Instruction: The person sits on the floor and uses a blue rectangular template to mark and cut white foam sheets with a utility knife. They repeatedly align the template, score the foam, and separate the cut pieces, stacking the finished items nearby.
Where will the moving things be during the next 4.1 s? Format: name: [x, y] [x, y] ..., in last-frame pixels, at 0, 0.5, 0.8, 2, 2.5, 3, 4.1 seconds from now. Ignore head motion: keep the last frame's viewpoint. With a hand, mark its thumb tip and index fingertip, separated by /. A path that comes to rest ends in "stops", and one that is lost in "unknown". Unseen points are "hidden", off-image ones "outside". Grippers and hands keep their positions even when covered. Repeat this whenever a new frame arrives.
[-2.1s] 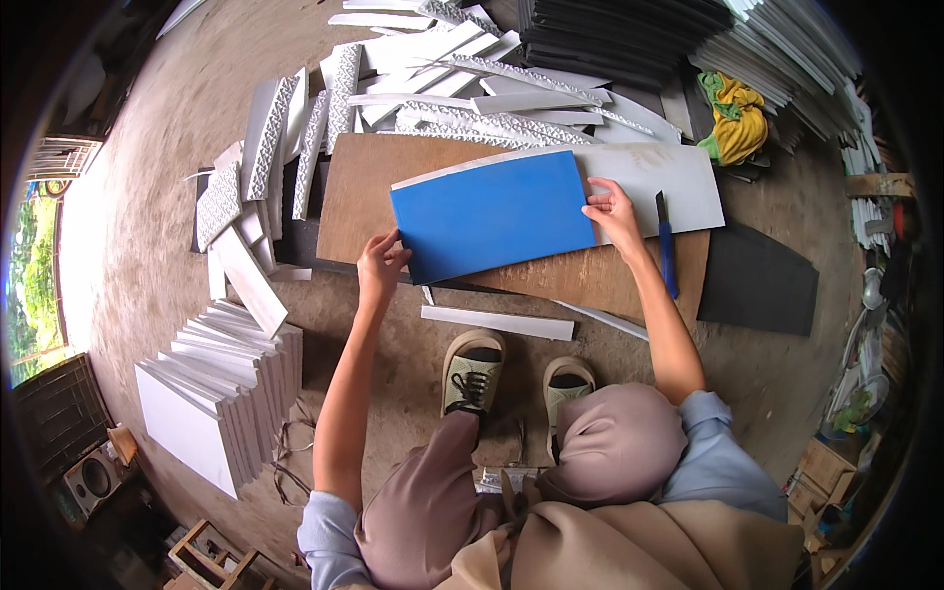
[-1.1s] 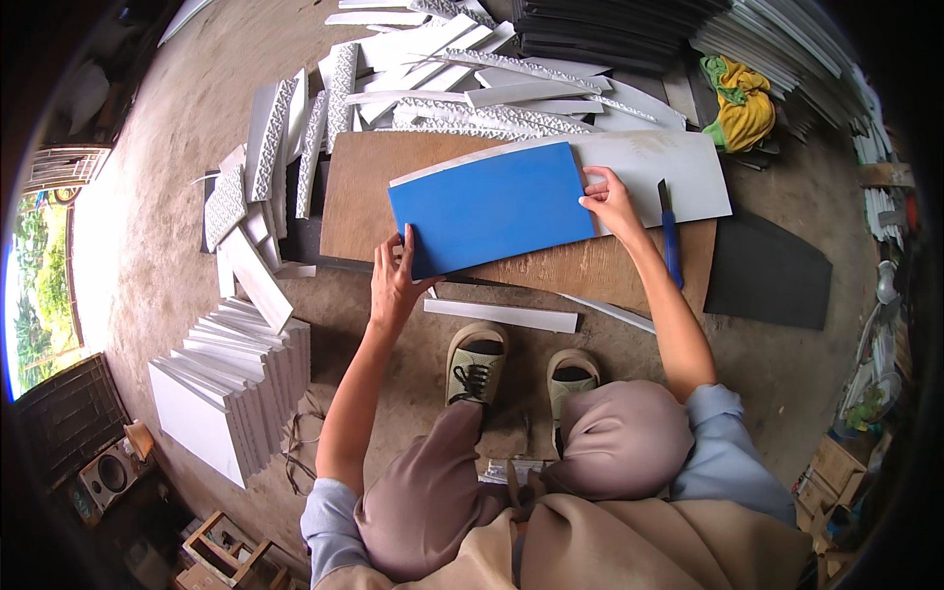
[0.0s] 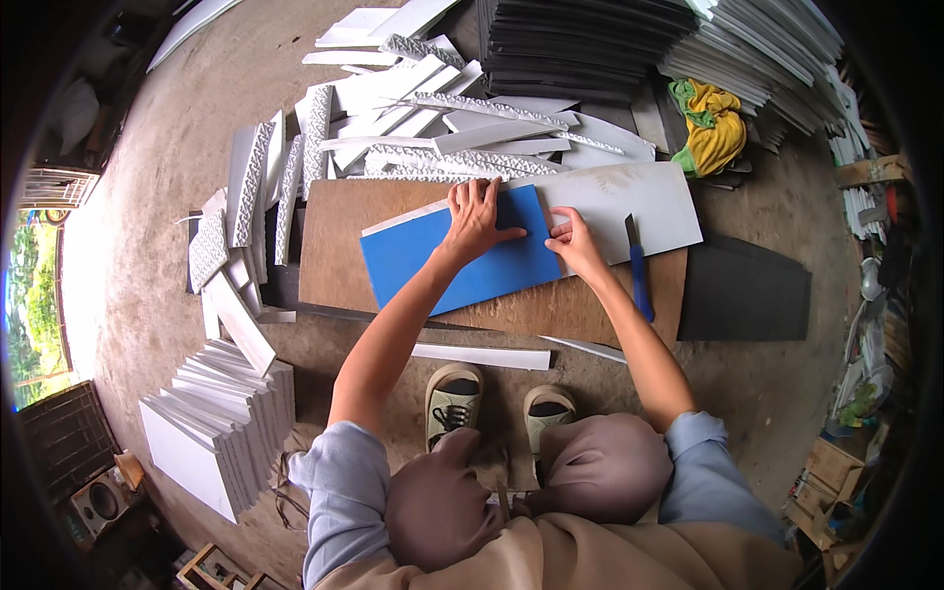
blue rectangular template: [460, 251] [418, 279] [417, 281] hidden [415, 284] stops
blue utility knife: [639, 273] [639, 273] [603, 269] [520, 254] [485, 230] [479, 227] [498, 238]
white foam sheet: [546, 230] [500, 245] [500, 244] hidden [499, 246] stops
left hand: [521, 234]/[491, 175] [469, 254]/[448, 202] [489, 273]/[461, 215] unknown
right hand: [545, 242]/[551, 212] [498, 258]/[500, 229] [589, 281]/[593, 248] [534, 246]/[530, 262] [493, 221]/[504, 214] [484, 216]/[491, 211] [501, 228]/[512, 226]

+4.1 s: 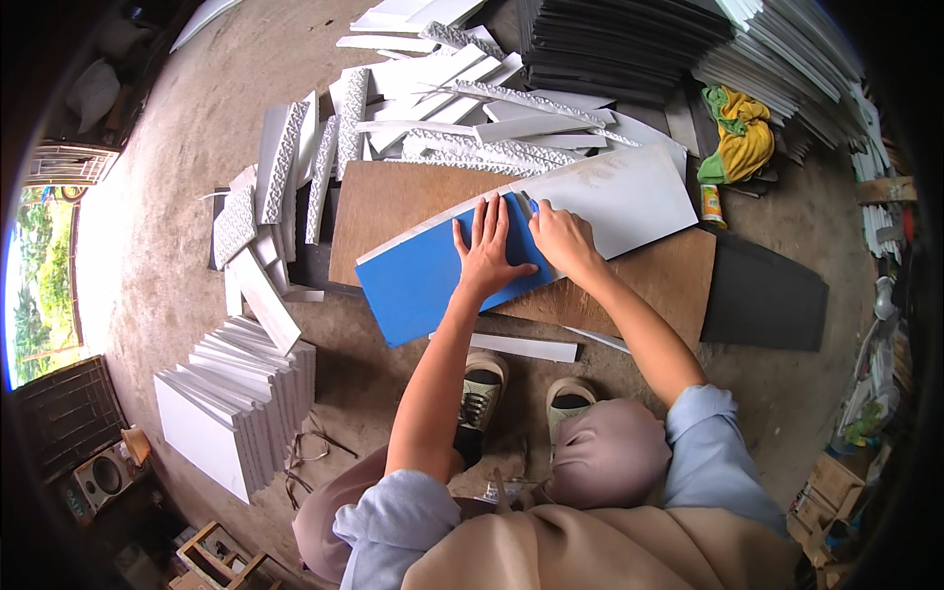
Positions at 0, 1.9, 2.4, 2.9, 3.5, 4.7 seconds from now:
blue rectangular template: [450, 270] hidden [447, 270] [446, 267] [347, 200] [349, 203]
blue utility knife: [547, 227] [536, 216] [572, 309] [579, 263] [572, 247] [621, 247]
white foam sheet: [535, 236] hidden [533, 234] [531, 232] [518, 234] [486, 248]
stained white foam offcut: hidden hidden hidden hidden [606, 197] [641, 146]
right hand: [539, 220]/[548, 219] [518, 203]/[527, 206] [565, 300]/[568, 298] [569, 248]/[577, 253] [561, 228]/[571, 230] [611, 228]/[611, 224]

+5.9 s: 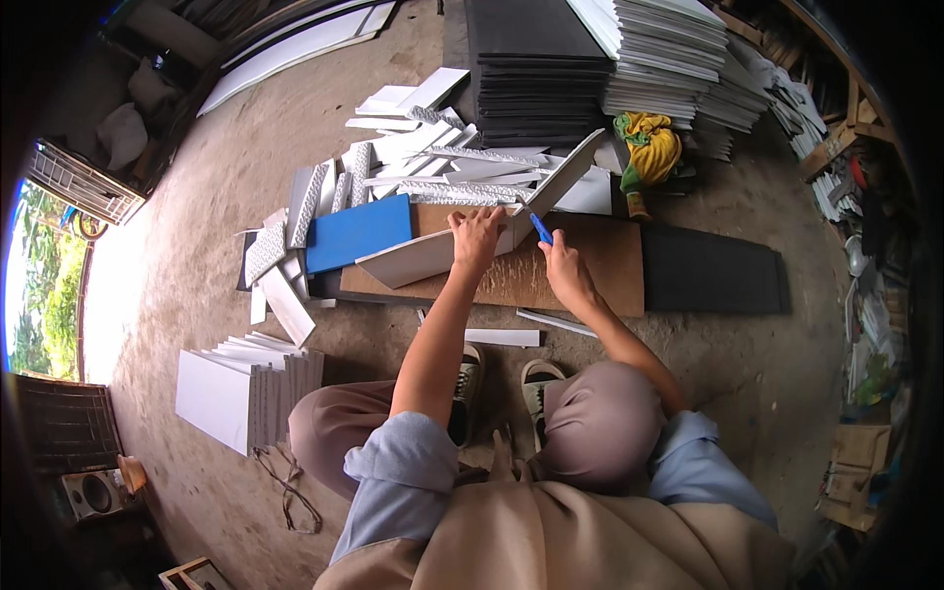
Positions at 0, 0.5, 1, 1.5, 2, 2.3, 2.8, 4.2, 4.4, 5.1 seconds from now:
blue rectangular template: [358, 233] [358, 233] [358, 233] [358, 233] [358, 233] [358, 233] [358, 233] [368, 234] [366, 230] [302, 203]
blue utility knife: [546, 239] [539, 244] [539, 245] [532, 249] [527, 272] [531, 273] hidden [520, 260] [512, 263] [506, 243]
white foam sheet: [443, 254] [443, 252] [439, 252] [439, 257] [437, 252] [440, 255] [437, 224] [440, 273] [432, 272] [429, 260]
stained white foam offcut: [563, 177] [562, 179] [561, 181] [560, 185] [557, 191] [562, 193] [534, 183] stops
left hand: [502, 227]/[500, 216] [505, 225]/[503, 216] [503, 226]/[502, 216] [504, 226]/[500, 220] [513, 225]/[506, 216] [518, 227]/[509, 223] [439, 188]/[430, 177] [341, 260]/[329, 272] [336, 251]/[336, 260] [293, 238]/[260, 260]
right hand: [543, 245]/[553, 243] [538, 248]/[550, 251] [537, 246]/[548, 254] [530, 248]/[541, 257] [525, 269]/[537, 268] [527, 277]/[538, 276] [615, 232]/[616, 247] [504, 263]/[516, 263] [495, 265]/[507, 265] [491, 253]/[499, 251]

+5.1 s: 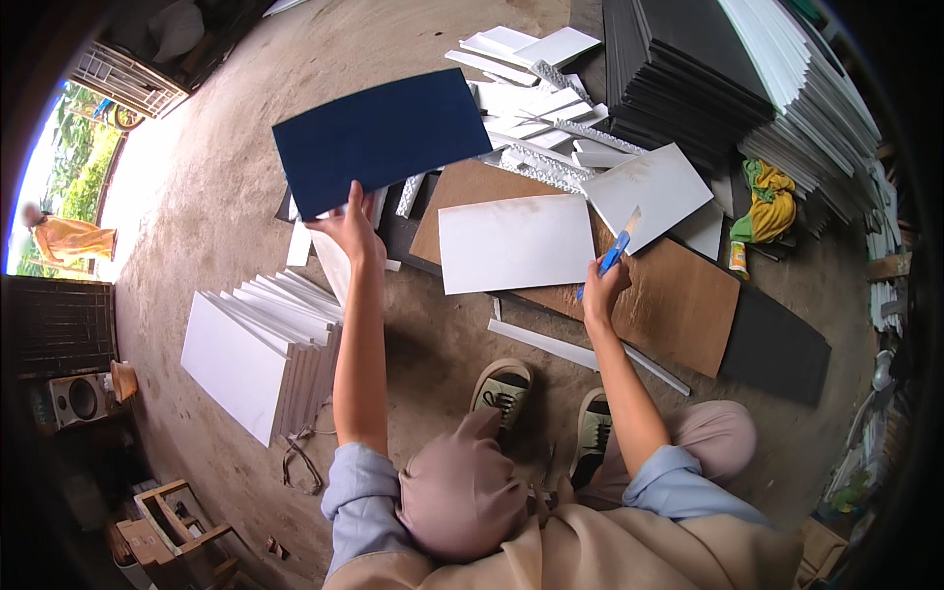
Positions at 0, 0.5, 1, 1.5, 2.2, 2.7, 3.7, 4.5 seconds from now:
blue rectangular template: [382, 140] [513, 249] [516, 241] [517, 246] [518, 246] [518, 245] [515, 241] [497, 138]
blue utility knife: [611, 257] [603, 261] [623, 250] [621, 253] [621, 254] [616, 254] [620, 228] [605, 237]
white foam sheet: [516, 243] [510, 235] [517, 248] [517, 242] [517, 241] [517, 240] [516, 232] [501, 132]
left hand: [366, 186]/[314, 202] [442, 289]/[421, 282] [442, 267]/[435, 247] [446, 276]/[439, 251] [445, 277]/[438, 252] [443, 276]/[438, 255] [446, 259]/[433, 238] [441, 181]/[410, 165]
right hand: [592, 261]/[600, 262] [583, 269]/[594, 266] [600, 260]/[608, 251] [598, 267]/[606, 256] [599, 267]/[609, 257] [593, 267]/[604, 259] [595, 245]/[607, 231] [580, 234]/[595, 238]

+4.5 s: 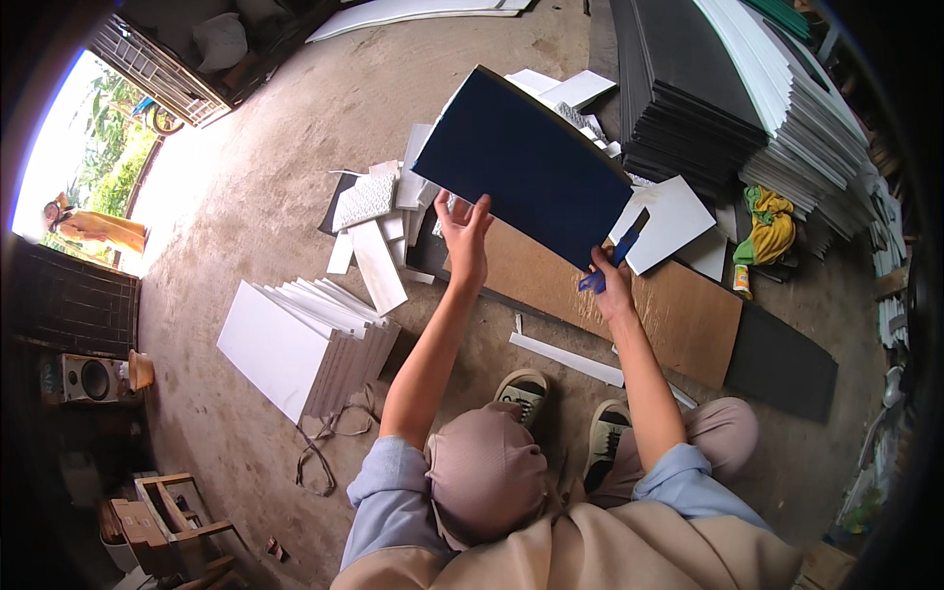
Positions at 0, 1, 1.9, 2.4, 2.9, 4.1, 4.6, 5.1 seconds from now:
blue rectangular template: [525, 167] [529, 268] [521, 268] stops
blue utility knife: [615, 255] [608, 270] [545, 218] [589, 310] [578, 250] [597, 269] [548, 219] [590, 318]
white foam sheet: [528, 162] [535, 265] [526, 266] stops
left hand: [479, 199]/[453, 185] [505, 264]/[475, 247] unknown
right hand: [593, 252]/[607, 256] [600, 263]/[600, 273] [533, 205]/[540, 206] [567, 287]/[575, 297] [562, 234]/[568, 240] [576, 248]/[584, 255] [532, 207]/[538, 218] [574, 296]/[580, 308]

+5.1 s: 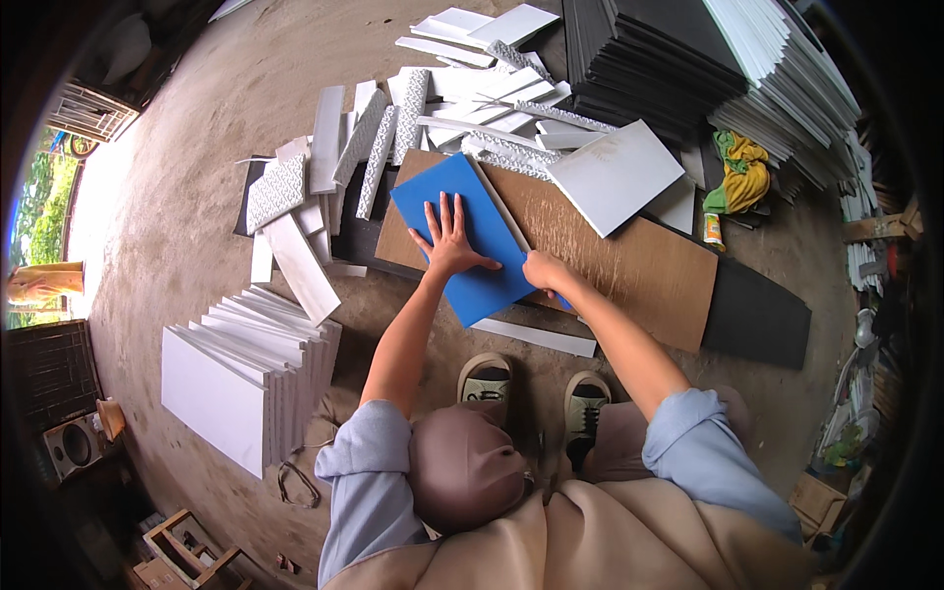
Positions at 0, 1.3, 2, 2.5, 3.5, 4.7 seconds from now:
blue rectangular template: [465, 239] [461, 238] [467, 239] [466, 239] [463, 240] [411, 241]
blue utility knife: [550, 286] [493, 185] [551, 285] [561, 319] [602, 272] [587, 255]
white foam sheet: [470, 236] [469, 238] [473, 235] [475, 235] [479, 235] [529, 195]
right hand: [530, 266]/[538, 278] [470, 164]/[481, 170] [534, 270]/[539, 280] [554, 315]/[560, 311] [531, 244]/[531, 244] [588, 275]/[604, 252]

